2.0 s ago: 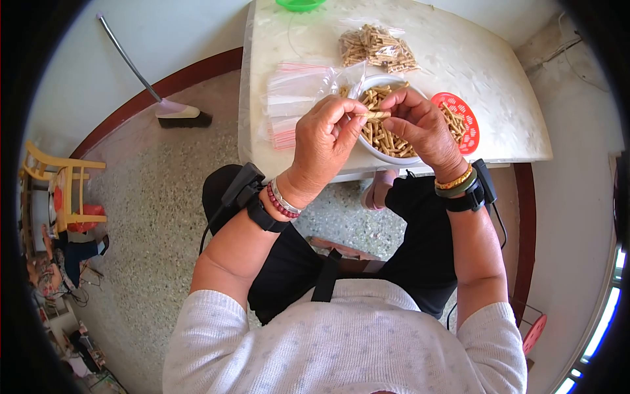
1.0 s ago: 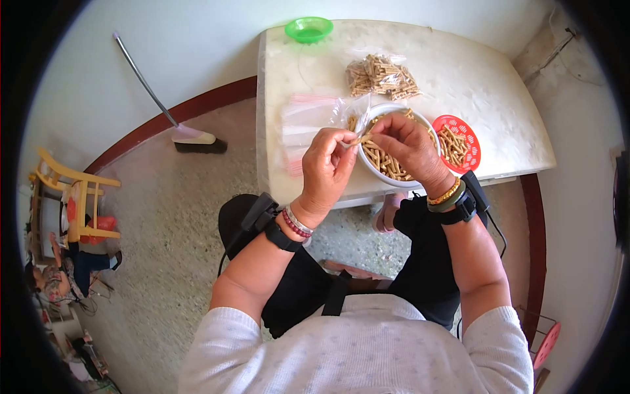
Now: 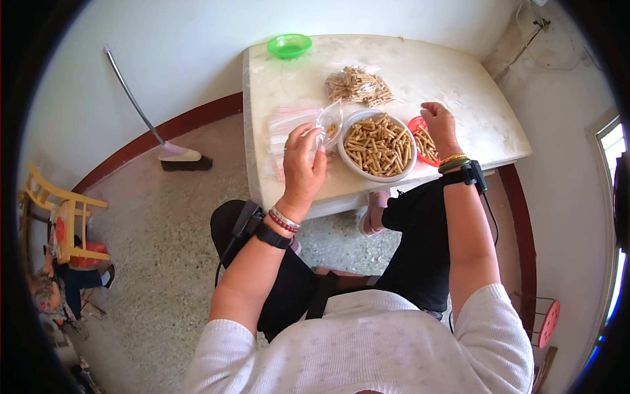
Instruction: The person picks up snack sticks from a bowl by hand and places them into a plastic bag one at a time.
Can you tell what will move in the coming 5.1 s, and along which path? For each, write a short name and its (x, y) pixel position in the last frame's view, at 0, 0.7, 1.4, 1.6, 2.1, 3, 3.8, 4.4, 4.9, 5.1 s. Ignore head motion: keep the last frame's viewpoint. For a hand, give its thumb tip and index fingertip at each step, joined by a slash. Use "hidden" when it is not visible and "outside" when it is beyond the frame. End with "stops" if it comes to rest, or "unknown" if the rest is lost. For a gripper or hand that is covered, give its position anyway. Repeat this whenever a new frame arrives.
clear zip bag: (329, 126) (329, 126) (329, 126) (329, 126) (329, 126) (329, 126) (325, 126) (333, 120) (339, 118) (341, 118)
tan snack stick: hidden hidden hidden (397, 122) (365, 131) (359, 134) (329, 125) hidden hidden hidden
left hand: (320, 150)/(321, 132) (373, 199)/(377, 185) (361, 171)/(366, 158) (376, 140)/(378, 139) (357, 138)/(360, 133) (350, 138)/(350, 130) (315, 121)/(314, 117) (328, 118)/(324, 109) (336, 127)/(333, 111) (359, 146)/(365, 130)
right hand: (422, 110)/(422, 106) (407, 133)/(401, 129) (396, 127)/(394, 120) (404, 111)/(392, 112) (372, 131)/(366, 126) (367, 134)/(364, 129) (340, 122)/(341, 117) (353, 119)/(347, 112) (406, 137)/(406, 135) (396, 143)/(398, 141)

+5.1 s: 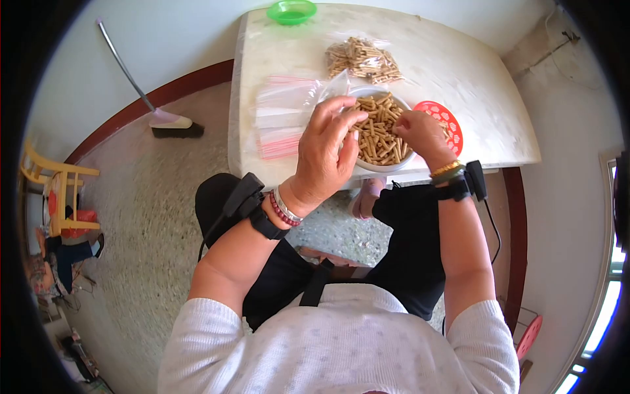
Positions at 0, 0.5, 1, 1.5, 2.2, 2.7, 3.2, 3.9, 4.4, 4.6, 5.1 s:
tan snack stick: hidden (386, 111) (370, 121) (367, 121) (368, 122) (340, 92) hidden hidden hidden hidden hidden
left hand: (350, 131)/(359, 113) (354, 137)/(362, 122) (356, 124)/(362, 124) (355, 126)/(356, 120) (347, 118)/(351, 116) (318, 108)/(325, 98) (319, 108)/(324, 90) (330, 116)/(343, 96) (342, 127)/(357, 116) (346, 130)/(360, 122) (364, 142)/(365, 138)
right hand: (398, 128)/(401, 126) (391, 114)/(395, 109) (382, 120)/(376, 114) (380, 123)/(375, 115) (381, 114)/(379, 114) (351, 95)/(354, 86) (391, 106)/(390, 104) (382, 125)/(376, 120) (374, 130)/(373, 126) (369, 132)/(369, 129) (376, 125)/(372, 118)

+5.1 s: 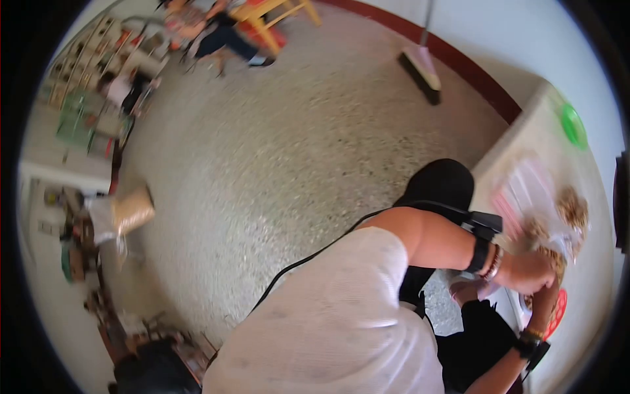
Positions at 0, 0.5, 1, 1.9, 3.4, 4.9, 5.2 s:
tan snack stick: hidden hidden (549, 288) (547, 288) (548, 294) (568, 253) hidden
tan snack stick: hidden hidden hidden hidden hidden (538, 297) (546, 286)
right hand: (541, 276)/(544, 268) (546, 280)/(547, 278) (553, 293)/(556, 287) (548, 293)/(551, 287) (557, 297)/(555, 292) (571, 259)/(575, 257) (577, 268)/(580, 263)

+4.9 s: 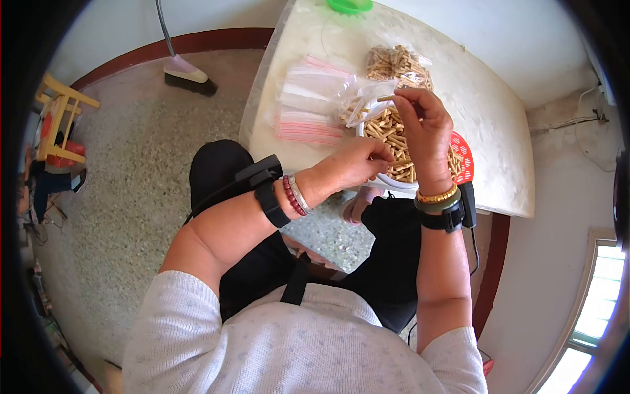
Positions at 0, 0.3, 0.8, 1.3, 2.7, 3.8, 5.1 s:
clear zip bag: (362, 102) (362, 102) (362, 102) (362, 102) (374, 102) (377, 91) (381, 106)
tan snack stick: (400, 163) (396, 147) (400, 142) (399, 144) (398, 112) hidden hidden
left hand: (390, 165)/(389, 165) (387, 152)/(390, 155) (387, 148)/(393, 152) (388, 138)/(393, 142) (362, 113)/(372, 100) (351, 87)/(369, 75) (392, 173)/(416, 175)
right hand: (396, 100)/(398, 94) (417, 100)/(416, 93) (419, 134)/(412, 135) (414, 141)/(411, 138) (415, 111)/(407, 109) (409, 108)/(401, 102) (418, 138)/(420, 131)

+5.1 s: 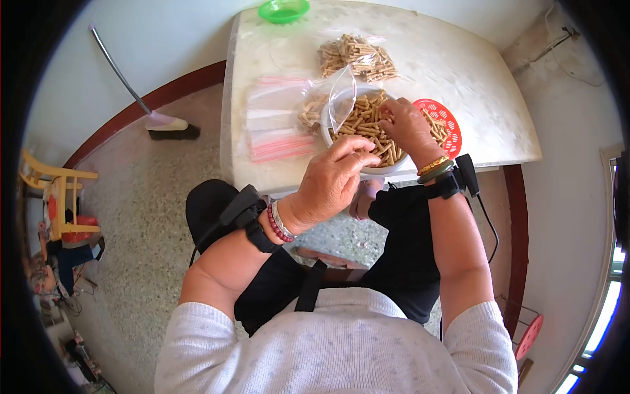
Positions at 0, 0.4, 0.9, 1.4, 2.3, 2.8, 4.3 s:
clear zip bag: (326, 104) (326, 104) (326, 104) (326, 104) (326, 104) (326, 104) (330, 90)
tan snack stick: hidden hidden (368, 126) (367, 131) (361, 129) (362, 133) (348, 94)
left hand: (354, 164)/(377, 157) (351, 160)/(368, 152) (350, 148)/(356, 127) (355, 137)/(359, 140) (353, 131)/(359, 140) (352, 134)/(355, 136) (318, 114)/(324, 98)
right hand: (384, 118)/(384, 111) (389, 119)/(391, 114) (379, 122)/(376, 121) (377, 127)/(372, 124) (372, 125)/(364, 123) (375, 131)/(369, 122) (360, 96)/(360, 92)

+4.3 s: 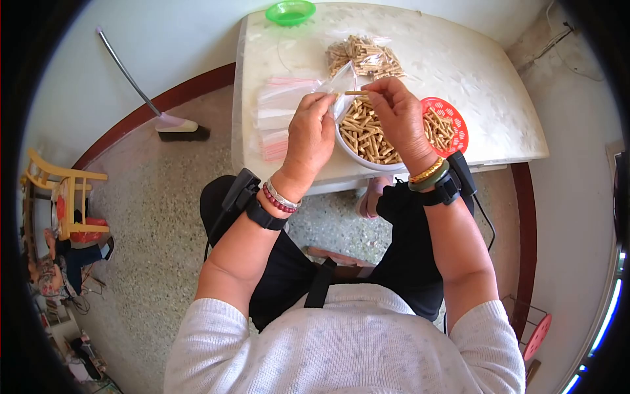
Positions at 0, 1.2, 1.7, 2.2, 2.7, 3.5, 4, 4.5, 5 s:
tan snack stick: hidden hidden (373, 113) (364, 119) (366, 116) (410, 91) (452, 115) hidden hidden
left hand: (328, 112)/(334, 96) (325, 116)/(338, 93) (331, 118)/(346, 102) (354, 126)/(354, 114) (352, 122)/(351, 122) (349, 120)/(357, 125) (348, 121)/(356, 123) (357, 129)/(363, 129) (369, 158)/(372, 156)
right hand: (368, 95)/(368, 91) (382, 126)/(380, 122) (383, 118)/(383, 109) (374, 123)/(369, 113) (368, 127)/(363, 117) (410, 95)/(405, 100) (453, 120)/(454, 121) (448, 99)/(446, 98) (396, 123)/(388, 119)

